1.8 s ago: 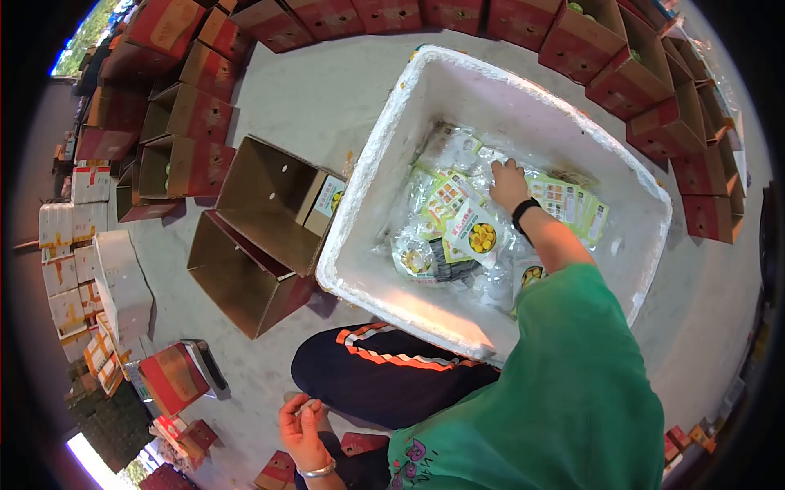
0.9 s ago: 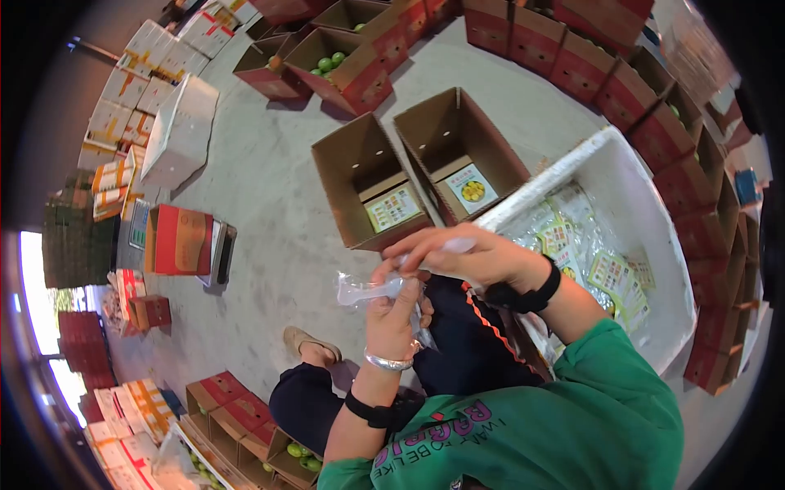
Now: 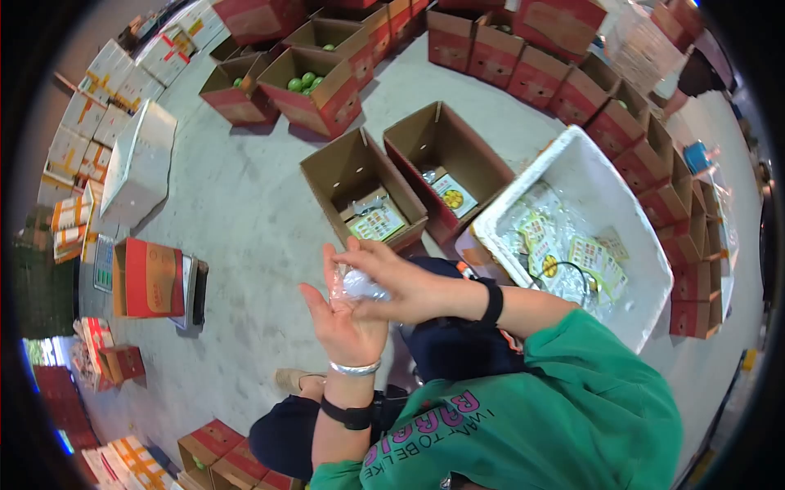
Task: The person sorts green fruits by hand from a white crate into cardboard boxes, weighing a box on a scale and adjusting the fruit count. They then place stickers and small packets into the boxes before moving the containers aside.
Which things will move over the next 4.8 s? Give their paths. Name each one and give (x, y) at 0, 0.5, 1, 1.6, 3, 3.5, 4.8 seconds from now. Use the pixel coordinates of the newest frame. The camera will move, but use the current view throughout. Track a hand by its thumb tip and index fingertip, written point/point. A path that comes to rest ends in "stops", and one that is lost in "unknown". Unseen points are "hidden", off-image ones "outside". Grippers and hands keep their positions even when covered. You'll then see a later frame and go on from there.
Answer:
left hand: (301, 287)/(332, 249) outside outside/(168, 483) (204, 451)/(202, 451) (130, 369)/(125, 365) (124, 321)/(119, 311) (135, 373)/(132, 370)
right hand: (367, 305)/(349, 250) (483, 229)/(496, 184) (293, 253)/(292, 233) (141, 238)/(146, 227) (139, 298)/(136, 299) (206, 150)/(201, 135) (116, 268)/(115, 261)

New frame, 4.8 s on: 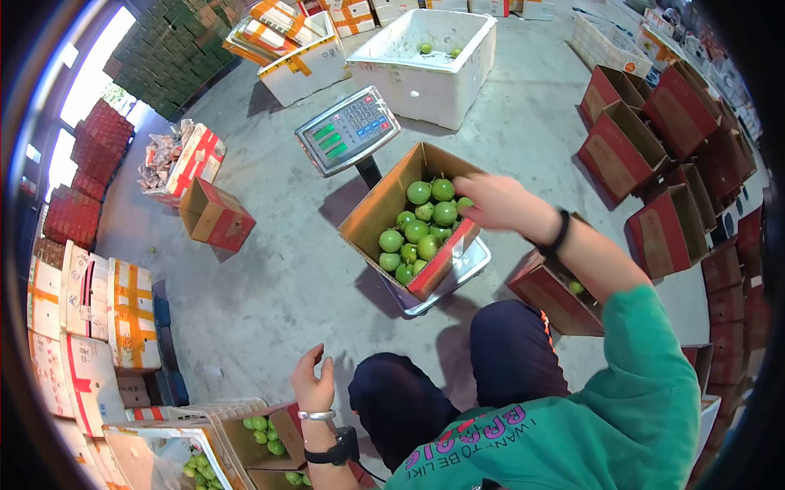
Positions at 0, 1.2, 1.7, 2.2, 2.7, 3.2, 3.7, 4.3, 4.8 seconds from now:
red cardboard box of green fruit: (415, 223) (411, 217) (591, 150) (675, 123) hidden hidden hidden (675, 119) (675, 119)
red cardboard box of green fruit: (264, 439) (264, 439) (264, 439) (264, 439) (264, 439) (264, 439) (291, 406) (314, 346) (405, 224)
round green fruit: (465, 206) (334, 399) (335, 403) (336, 408) (337, 412) (250, 457) hidden hidden hidden
left hand: (328, 361)/(319, 347) (310, 388)/(319, 370) unknown
right hand: (465, 212)/(466, 197) (461, 235)/(451, 223) unknown

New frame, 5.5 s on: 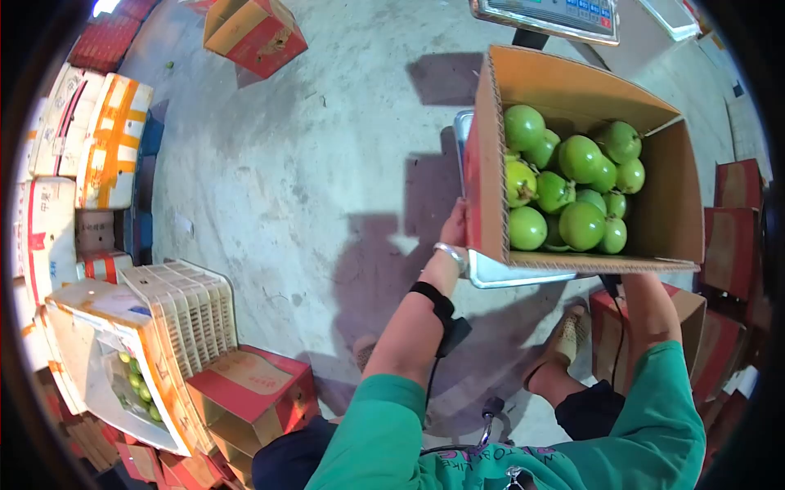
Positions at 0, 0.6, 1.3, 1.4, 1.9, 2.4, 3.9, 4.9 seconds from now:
red cardboard box of green fruit: (577, 165) (423, 376) (410, 433) stops
left hand: (453, 198)/(476, 203) (365, 375)/(379, 371) (386, 482)/(371, 451) (386, 488)/(370, 451) (409, 487)/(384, 447) (420, 481)/(410, 451) outside outside
right hand: (611, 213)/(612, 222) (485, 319)/(489, 314) (405, 467)/(407, 443) (410, 462)/(413, 440) outside (645, 442)/(668, 408) outside (646, 454)/(664, 439)

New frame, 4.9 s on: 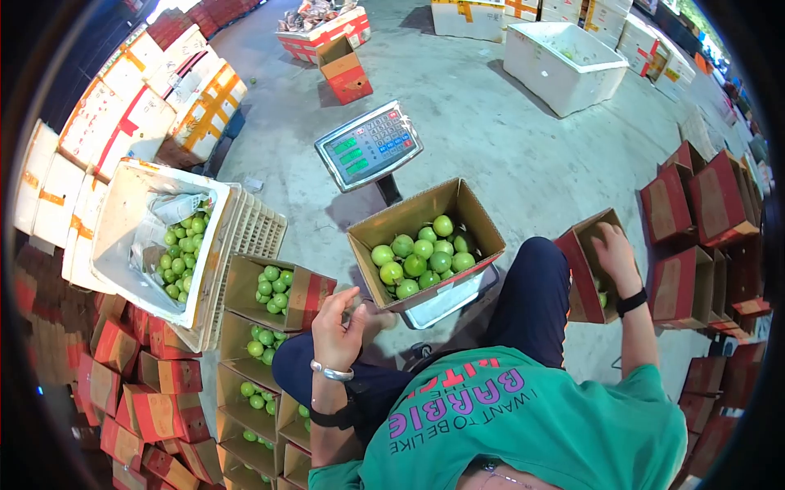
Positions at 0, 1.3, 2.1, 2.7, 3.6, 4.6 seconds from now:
red cardboard box of green fruit: (424, 245) (743, 240) (702, 267) (649, 234) hidden hidden
red cardboard box of green fruit: (277, 294) (277, 294) (277, 294) (277, 294) (280, 273) (442, 246)
left hand: (360, 308)/(354, 290) (533, 198)/(522, 186) (522, 206)/(518, 197) (291, 389)/(277, 393) (314, 265)/(312, 268) (370, 257)/(363, 254)
right hand: (597, 241)/(601, 222) (762, 260)/(764, 257) (734, 252)/(736, 249) (653, 188)/(657, 182) (295, 257)/(313, 266) (503, 226)/(499, 226)

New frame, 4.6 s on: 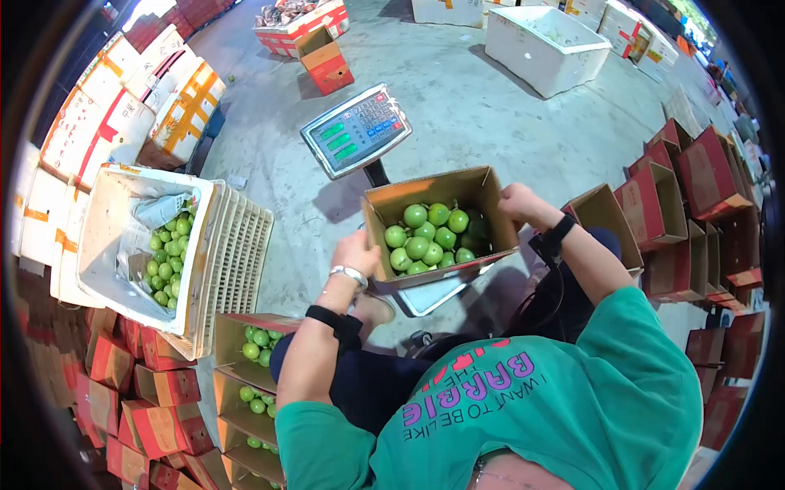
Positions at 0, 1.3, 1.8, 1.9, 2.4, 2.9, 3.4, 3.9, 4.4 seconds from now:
red cardboard box of green fruit: (251, 345) (251, 345) (251, 345) (257, 343) (263, 339) (295, 324) (299, 334) stops
left hand: (366, 242)/(358, 240) (319, 399)/(305, 396) (288, 347)/(275, 349) (291, 331)/(280, 334) (303, 344)/(298, 343) (317, 363)/(313, 363) (252, 370)/(248, 369) outside (183, 288)/(173, 279)
right hand: (501, 202)/(497, 203) (503, 308)/(491, 307) (484, 275)/(470, 279) (477, 244)/(466, 249) (472, 201)/(463, 208) (289, 302)/(283, 299) (314, 267)/(323, 266) (362, 290)/(348, 290) (257, 221)/(244, 229)

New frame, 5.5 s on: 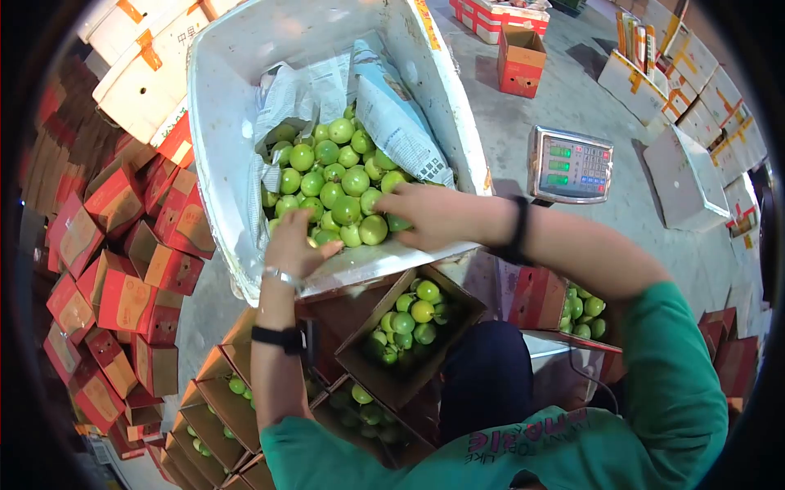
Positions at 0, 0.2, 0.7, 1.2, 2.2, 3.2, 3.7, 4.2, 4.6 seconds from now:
pale yellow-green fruit: hidden hidden (395, 141) (701, 259) (646, 406) hidden hidden hidden hidden
handful of green fruits: hidden (281, 228) (282, 227) (452, 297) hidden hidden hidden hidden hidden
left hand: (340, 253)/(322, 216) (320, 257)/(319, 205) (322, 256)/(319, 230) (461, 307)/(462, 258) (618, 425)/(602, 375) unknown
right hand: (408, 238)/(385, 211) (378, 208)/(361, 169) (400, 187)/(392, 174) (705, 259)/(688, 232) (632, 420)/(648, 407) unknown

